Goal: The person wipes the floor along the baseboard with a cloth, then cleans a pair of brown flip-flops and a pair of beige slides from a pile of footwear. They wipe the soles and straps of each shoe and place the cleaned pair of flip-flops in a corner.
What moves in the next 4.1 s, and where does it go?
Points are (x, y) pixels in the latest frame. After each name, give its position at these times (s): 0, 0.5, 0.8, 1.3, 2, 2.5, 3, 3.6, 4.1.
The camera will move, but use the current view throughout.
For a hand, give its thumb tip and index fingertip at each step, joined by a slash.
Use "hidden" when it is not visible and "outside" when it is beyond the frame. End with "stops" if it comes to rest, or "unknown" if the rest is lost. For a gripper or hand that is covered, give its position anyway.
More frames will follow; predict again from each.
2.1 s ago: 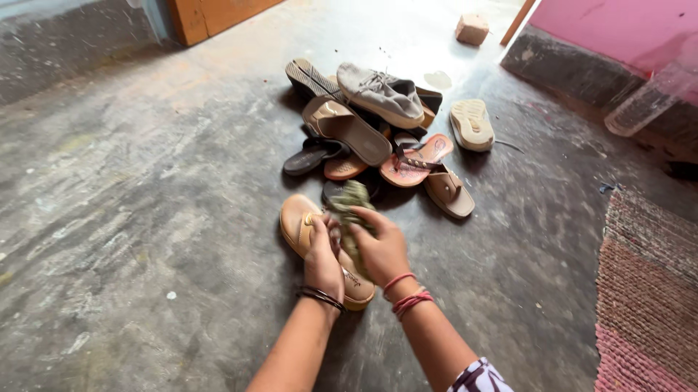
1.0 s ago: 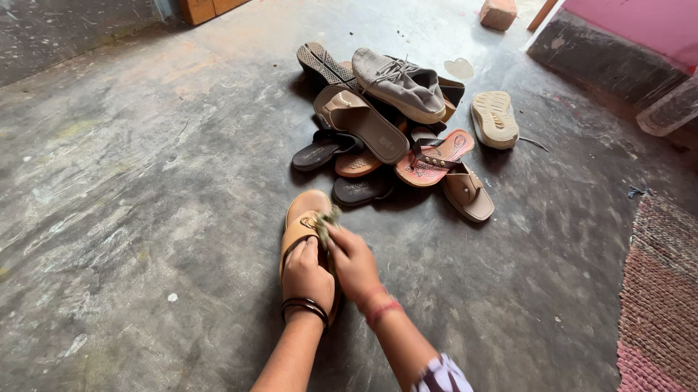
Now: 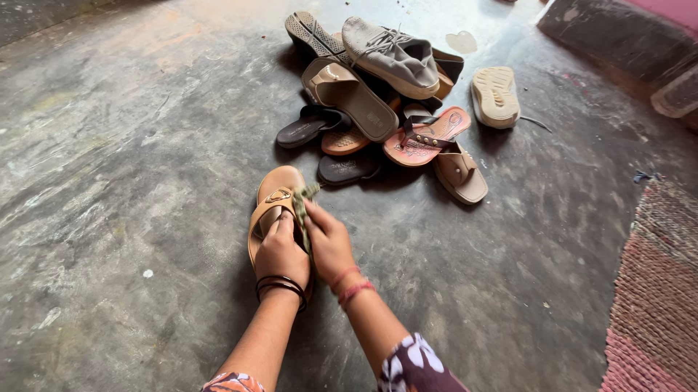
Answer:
tan wedge sandal with gold emblem: (278, 218) (282, 218) (282, 220) (295, 221) (309, 238) (311, 239) (310, 237) (306, 237) (304, 236)
olive green cloth: (302, 207) (317, 258) (313, 216) (337, 276) (290, 212) (303, 209) (305, 205) (336, 209) (336, 219)
left hand: (288, 231)/(289, 210) (291, 229)/(292, 211) (293, 235)/(295, 213) (311, 246)/(314, 232) (330, 277)/(329, 252) (330, 273)/(331, 254) (329, 273)/(330, 258) stops
right hand: (305, 219)/(301, 199) (319, 266)/(315, 248) (311, 238)/(309, 218) (343, 273)/(337, 259) (313, 208)/(297, 209) (328, 209)/(317, 213) (331, 207)/(320, 211) (340, 202)/(335, 195) (337, 214)/(334, 206)

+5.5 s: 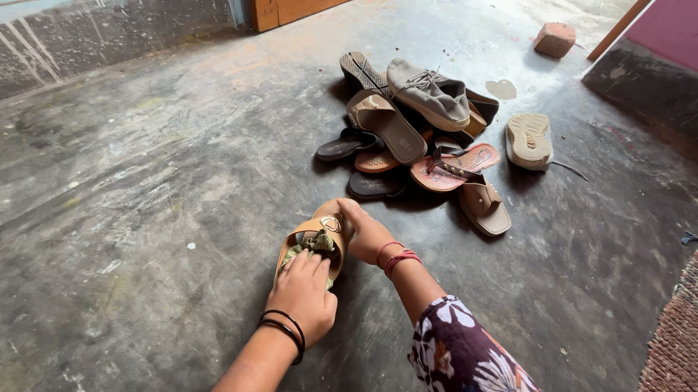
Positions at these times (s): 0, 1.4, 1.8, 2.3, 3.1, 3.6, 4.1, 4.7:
tan wedge sandal with gold emblem: (317, 236) (313, 230) (311, 227) (310, 228) (314, 233) (309, 230) (308, 230) (309, 253)
olive green cloth: (310, 247) (297, 239) (302, 244) (303, 239) (288, 249) (289, 255) (283, 258) (257, 310)
left hand: (327, 291)/(323, 260) (365, 282)/(321, 247) (356, 289)/(327, 242) (355, 277)/(325, 245) (337, 286)/(302, 252) (311, 306)/(305, 269) (283, 314)/(299, 275) (249, 303)/(257, 278)
right hand: (354, 238)/(339, 198) (358, 237)/(336, 198) (354, 235)/(331, 197) (354, 236)/(331, 199) (347, 236)/(330, 197) (349, 236)/(327, 197) (347, 237)/(329, 196) (278, 325)/(277, 272)

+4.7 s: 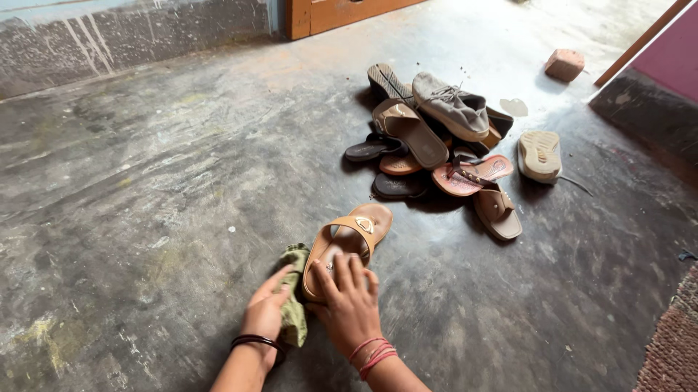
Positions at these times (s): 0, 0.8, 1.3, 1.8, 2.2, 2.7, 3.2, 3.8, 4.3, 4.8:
tan wedge sandal with gold emblem: (345, 244) (391, 209) (388, 208) (365, 197) (390, 194) (390, 193) (390, 193) (416, 206) (425, 199) (421, 201)
olive green cloth: (292, 294) (370, 218) (353, 205) (352, 156) (391, 180) (402, 181) (382, 162) (414, 207) (407, 210) (419, 189)
left hand: (286, 286)/(293, 267) (372, 198)/(372, 177) (353, 148)/(342, 180) (381, 139)/(343, 112) (388, 187)/(402, 165) (396, 183)/(407, 167) (398, 152)/(398, 144) (413, 164)/(415, 159) (406, 197)/(407, 178) (418, 197)/(420, 179)
right hand: (314, 306)/(317, 258) (400, 208)/(395, 180) (378, 215)/(396, 180) (349, 209)/(367, 164) (369, 190)/(371, 174) (373, 181)/(381, 167) (372, 199)/(391, 165) (433, 167)/(427, 169) (450, 167)/(450, 172) (438, 167)/(448, 166)

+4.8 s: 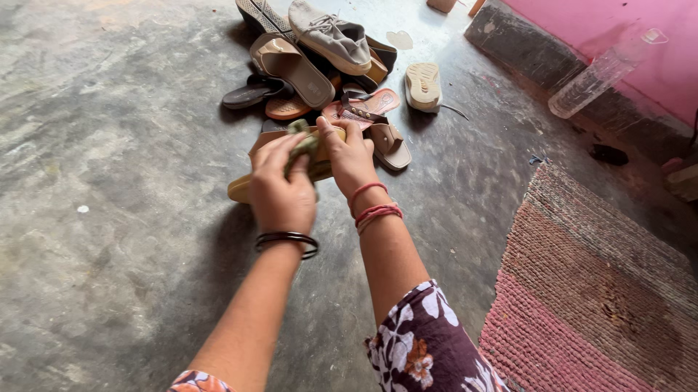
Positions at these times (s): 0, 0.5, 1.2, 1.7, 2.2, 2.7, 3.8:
tan wedge sandal with gold emblem: (311, 159) (303, 158) (293, 165) (289, 168) (293, 174) (302, 182) (275, 222)
olive green cloth: (301, 147) (284, 161) (273, 172) (237, 177) (233, 191) (227, 197) (289, 166)
left hand: (302, 156)/(301, 136) (290, 167)/(283, 150) (272, 181)/(270, 160) (238, 184)/(237, 165) (233, 195)/(239, 175) (223, 176)/(230, 160) (286, 187)/(310, 167)
right hand: (322, 121)/(334, 119) (299, 140)/(328, 124) (293, 157)/(334, 133) (296, 154)/(332, 137) (310, 161)/(339, 152) (352, 175)/(360, 177) (318, 197)/(310, 190)

